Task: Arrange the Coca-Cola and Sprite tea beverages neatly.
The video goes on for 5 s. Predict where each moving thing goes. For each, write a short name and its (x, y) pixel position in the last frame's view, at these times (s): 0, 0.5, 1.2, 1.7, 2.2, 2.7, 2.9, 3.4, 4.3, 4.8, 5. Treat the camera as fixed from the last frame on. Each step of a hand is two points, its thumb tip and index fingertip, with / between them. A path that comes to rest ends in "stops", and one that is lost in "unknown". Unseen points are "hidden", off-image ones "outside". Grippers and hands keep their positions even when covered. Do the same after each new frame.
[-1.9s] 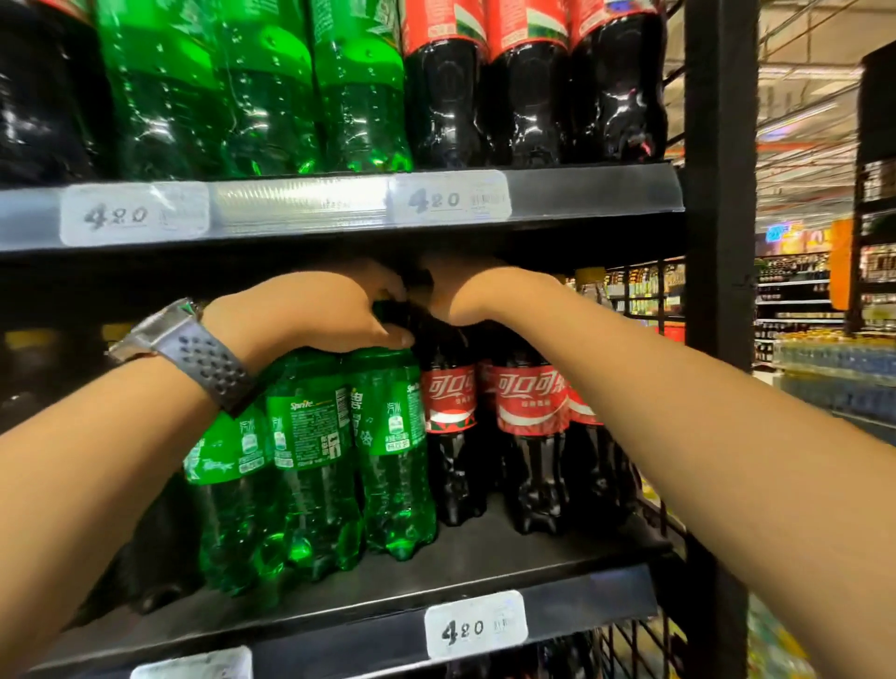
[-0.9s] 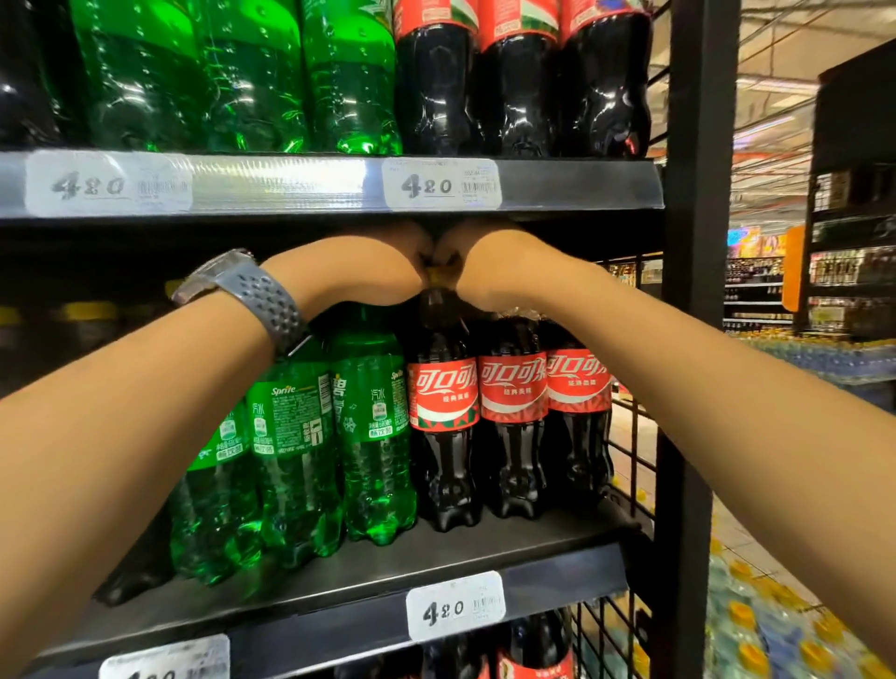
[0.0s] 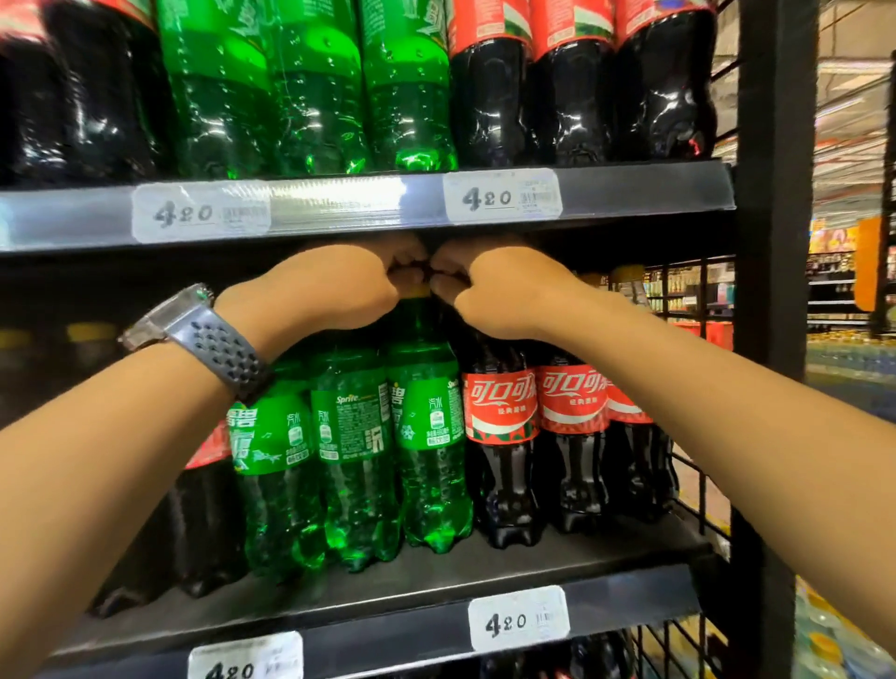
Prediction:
large green Sprite bottle: (428, 424) (422, 426) (420, 426) (421, 424) (410, 462) stops
small Coca-Cola bottle: (203, 483) (203, 483) (203, 483) (203, 483) (203, 483) (198, 461) (199, 459) (195, 458) stops
small Coca-Cola bottle: (133, 553) (133, 553) (133, 553) (133, 553) (133, 553) (133, 553) (133, 553) (133, 553) (48, 480) (35, 484) (40, 482)
left hand: (416, 275)/(428, 263) (347, 310)/(361, 275) (366, 302)/(357, 293) (363, 305)/(355, 302) (314, 284)/(318, 273) (180, 328)/(198, 321) (176, 332)/(208, 318) (192, 327)/(194, 328) (98, 337)/(120, 330) (114, 334)/(95, 340) (99, 332)/(78, 345)
right hand: (433, 283)/(430, 270) (378, 311)/(413, 283) (383, 305)/(410, 289) (399, 304)/(413, 298) (346, 284)/(369, 258) (208, 306)/(266, 291) (222, 311)/(275, 307) (228, 315)/(274, 313) (149, 337)/(176, 327) (35, 379)/(90, 345) (13, 381)/(73, 319)

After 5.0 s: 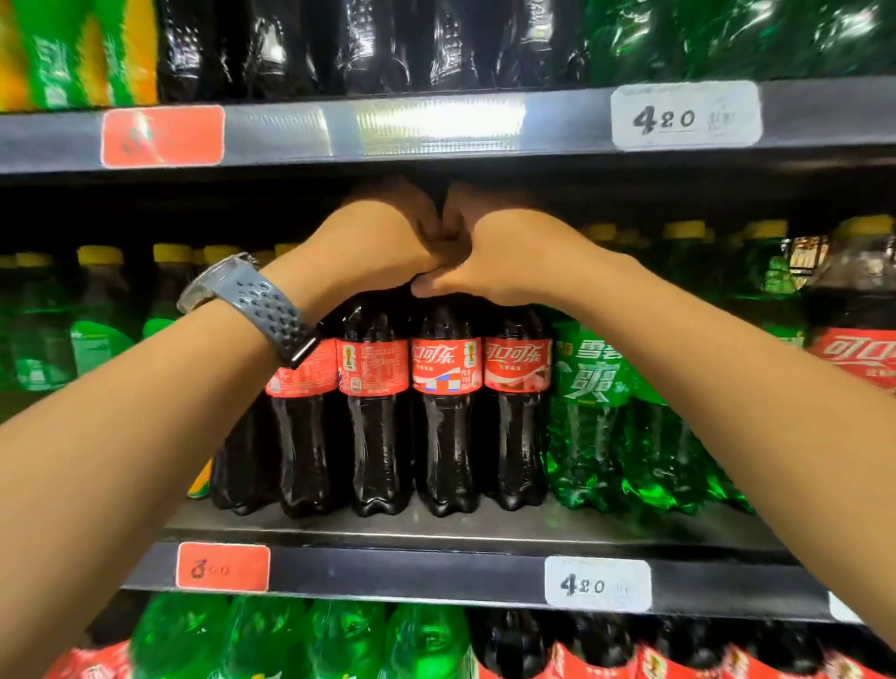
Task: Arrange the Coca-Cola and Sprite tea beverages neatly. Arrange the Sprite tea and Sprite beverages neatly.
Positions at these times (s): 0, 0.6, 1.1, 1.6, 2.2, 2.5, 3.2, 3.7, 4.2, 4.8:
small Coca-Cola bottle: (242, 441) (242, 441) (242, 441) (242, 441) (242, 441) (242, 441) (224, 384) (233, 385) (213, 385) (229, 384)
left hand: (470, 251)/(427, 264) (366, 265)/(387, 237) (368, 265)/(387, 249) (397, 263)/(362, 257) (295, 269)/(323, 250) (305, 270)/(322, 254) (233, 291)/(252, 253) (249, 306)/(235, 272) (209, 276)/(237, 245) (124, 258)/(139, 232)
right hand: (409, 291)/(447, 237) (417, 273)/(454, 256) (424, 275)/(449, 242) (369, 273)/(381, 234) (350, 276)/(369, 250) (332, 261)/(358, 235) (253, 295)/(300, 242) (248, 295)/(295, 244) (161, 288)/(245, 268) (184, 308)/(239, 241)

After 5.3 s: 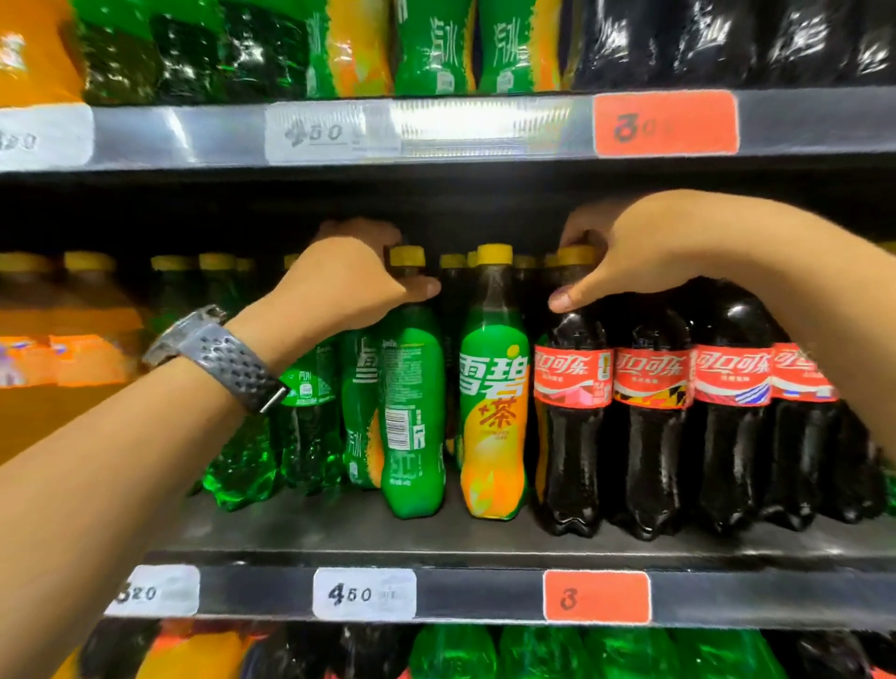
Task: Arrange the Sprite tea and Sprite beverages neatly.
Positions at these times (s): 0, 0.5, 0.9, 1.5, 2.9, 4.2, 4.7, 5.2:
green and yellow Sprite tea bottle: (494, 389) (495, 390) (497, 392) (497, 394) (497, 398) (496, 394) (487, 407) (487, 407)
small green Sprite bottle: (238, 441) (238, 441) (238, 441) (238, 441) (238, 441) (238, 441) (238, 441) (225, 388)
left hand: (440, 283)/(402, 267) (450, 274)/(439, 260) (429, 275)/(441, 250) (420, 274)/(441, 241) (367, 260)/(387, 255) (368, 265)/(370, 238) (228, 264)/(239, 228) (251, 273)/(250, 252)
right hand: (544, 304)/(558, 253) (463, 268)/(487, 254) (473, 263)/(486, 251) (459, 260)/(483, 237) (394, 277)/(425, 278) (461, 265)/(482, 239) (255, 240)/(285, 211) (272, 283)/(299, 252)

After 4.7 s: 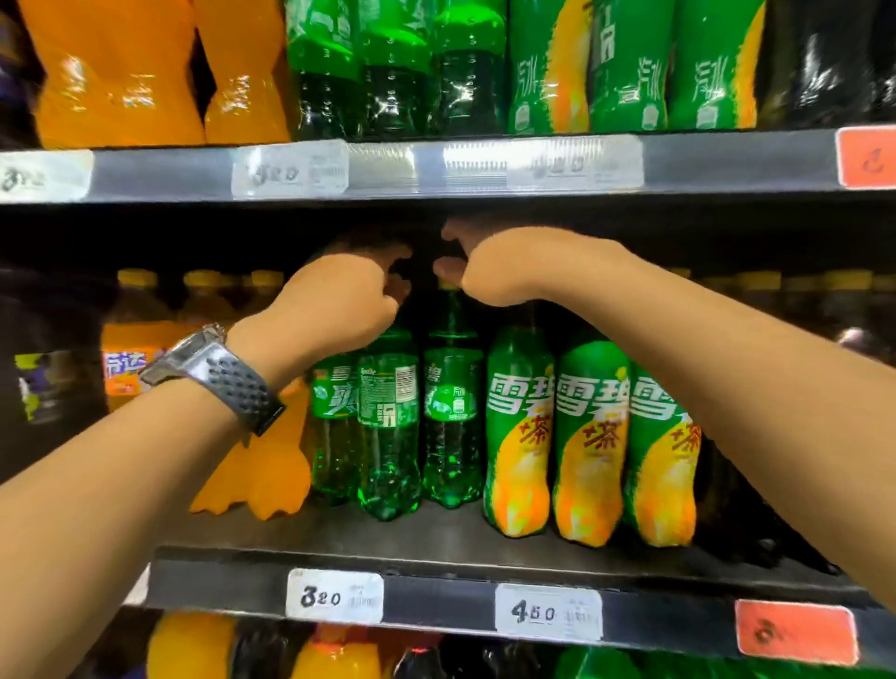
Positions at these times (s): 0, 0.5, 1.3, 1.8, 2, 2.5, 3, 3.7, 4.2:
orange Fanta bottle: (277, 448) (277, 448) (277, 448) (277, 448) (277, 448) (277, 448) (278, 396) stops
left hand: (400, 283)/(401, 249) (413, 292)/(405, 272) (398, 300)/(412, 278) (399, 295)/(416, 272) (398, 293)/(416, 272) (366, 260)/(375, 240) (300, 284)/(291, 271) (293, 278)/(295, 275) (308, 283)/(317, 262)
right hand: (432, 261)/(445, 233) (429, 301)/(447, 272) (430, 298)/(444, 293) (430, 294)/(451, 299) (432, 296)/(448, 297) (382, 231)/(404, 244) (317, 290)/(342, 290) (303, 284)/(345, 284) (309, 309)/(350, 276)

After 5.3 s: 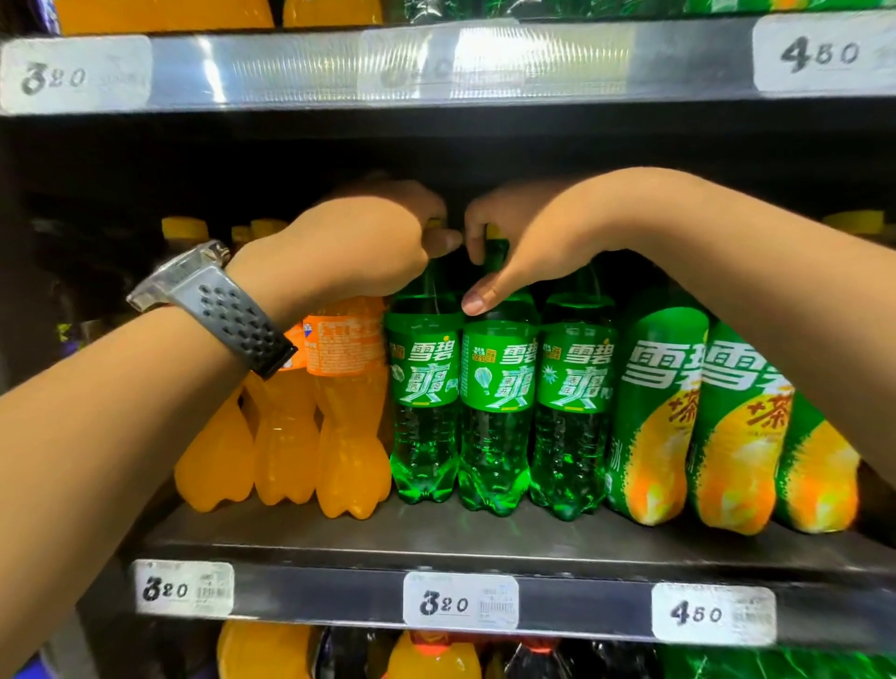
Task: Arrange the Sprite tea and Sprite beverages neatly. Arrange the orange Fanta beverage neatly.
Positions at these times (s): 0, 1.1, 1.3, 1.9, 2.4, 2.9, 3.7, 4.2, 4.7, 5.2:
small green Sprite bottle: (497, 375) (499, 375) (503, 374) (519, 375) stops
orange Fanta bottle: (284, 406) (284, 406) (284, 406) (244, 371) (257, 370) (254, 369) (259, 368) (265, 366) (278, 367) (279, 365)
orange Fanta bottle: (217, 441) (217, 441) (217, 441) (217, 441) (217, 441) (217, 441) (217, 441) (217, 441) (217, 441) (129, 378)
left hand: (460, 232)/(434, 242) (452, 238)/(439, 230) (430, 231)/(426, 206) (272, 242)/(296, 219) (285, 228)/(288, 211) (275, 234)/(277, 226) (263, 232)/(298, 209) (257, 228)/(289, 213) (249, 281)/(273, 235) (243, 311)/(221, 249)
right hand: (457, 311)/(475, 262) (456, 266)/(487, 252) (455, 260)/(483, 249) (281, 229)/(318, 226) (292, 248)/(325, 234) (283, 245)/(359, 245) (294, 252)/(358, 244) (298, 242)/(353, 239) (307, 251)/(336, 233) (304, 249)/(340, 240)

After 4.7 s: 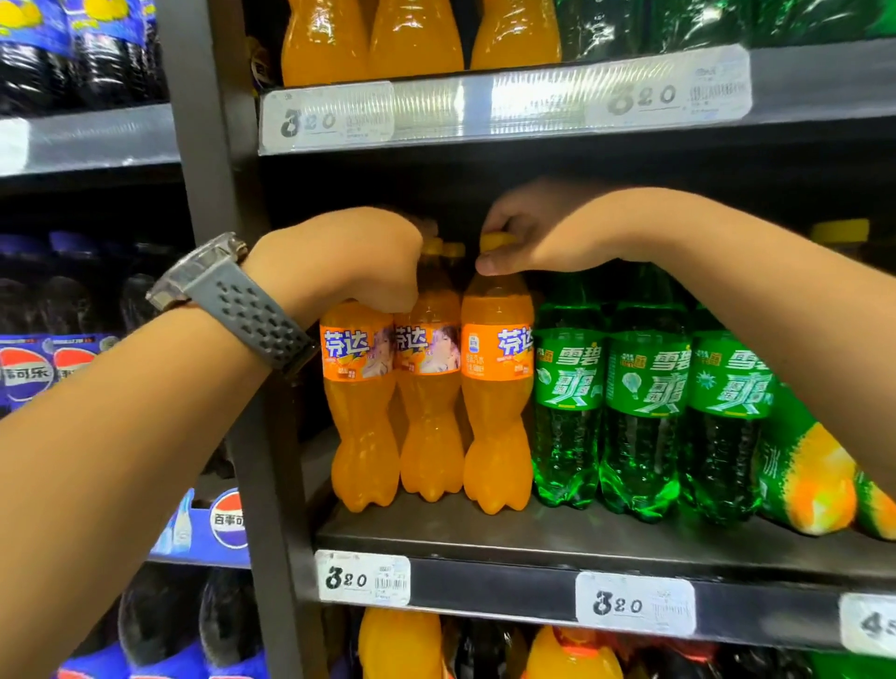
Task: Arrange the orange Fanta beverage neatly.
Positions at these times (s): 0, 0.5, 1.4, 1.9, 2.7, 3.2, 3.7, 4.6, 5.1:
small green Sprite bottle: (568, 378) (568, 378) (568, 378) (568, 378) (569, 374) (569, 360) (569, 360) hidden hidden
orange Fanta bottle: (497, 378) (497, 377) (498, 377) (499, 377) (501, 377) (498, 359) (498, 359) hidden hidden
orange Fanta bottle: (517, 35) (517, 35) (517, 35) (517, 35) (517, 35) (517, 35) (517, 35) outside outside
orange Fanta bottle: (416, 38) (416, 38) (416, 38) (416, 38) (416, 38) (416, 38) (416, 38) outside outside
left hand: (408, 294)/(420, 250) (403, 322)/(375, 264) (421, 246)/(416, 248) (423, 250)/(420, 253) (534, 289)/(495, 253) (510, 256)/(494, 198) outside outside outside
right hand: (469, 266)/(482, 247) (467, 263)/(485, 254) (476, 257)/(480, 251) (479, 255)/(482, 244) (544, 247)/(547, 259) (543, 253)/(543, 224) outside outside outside

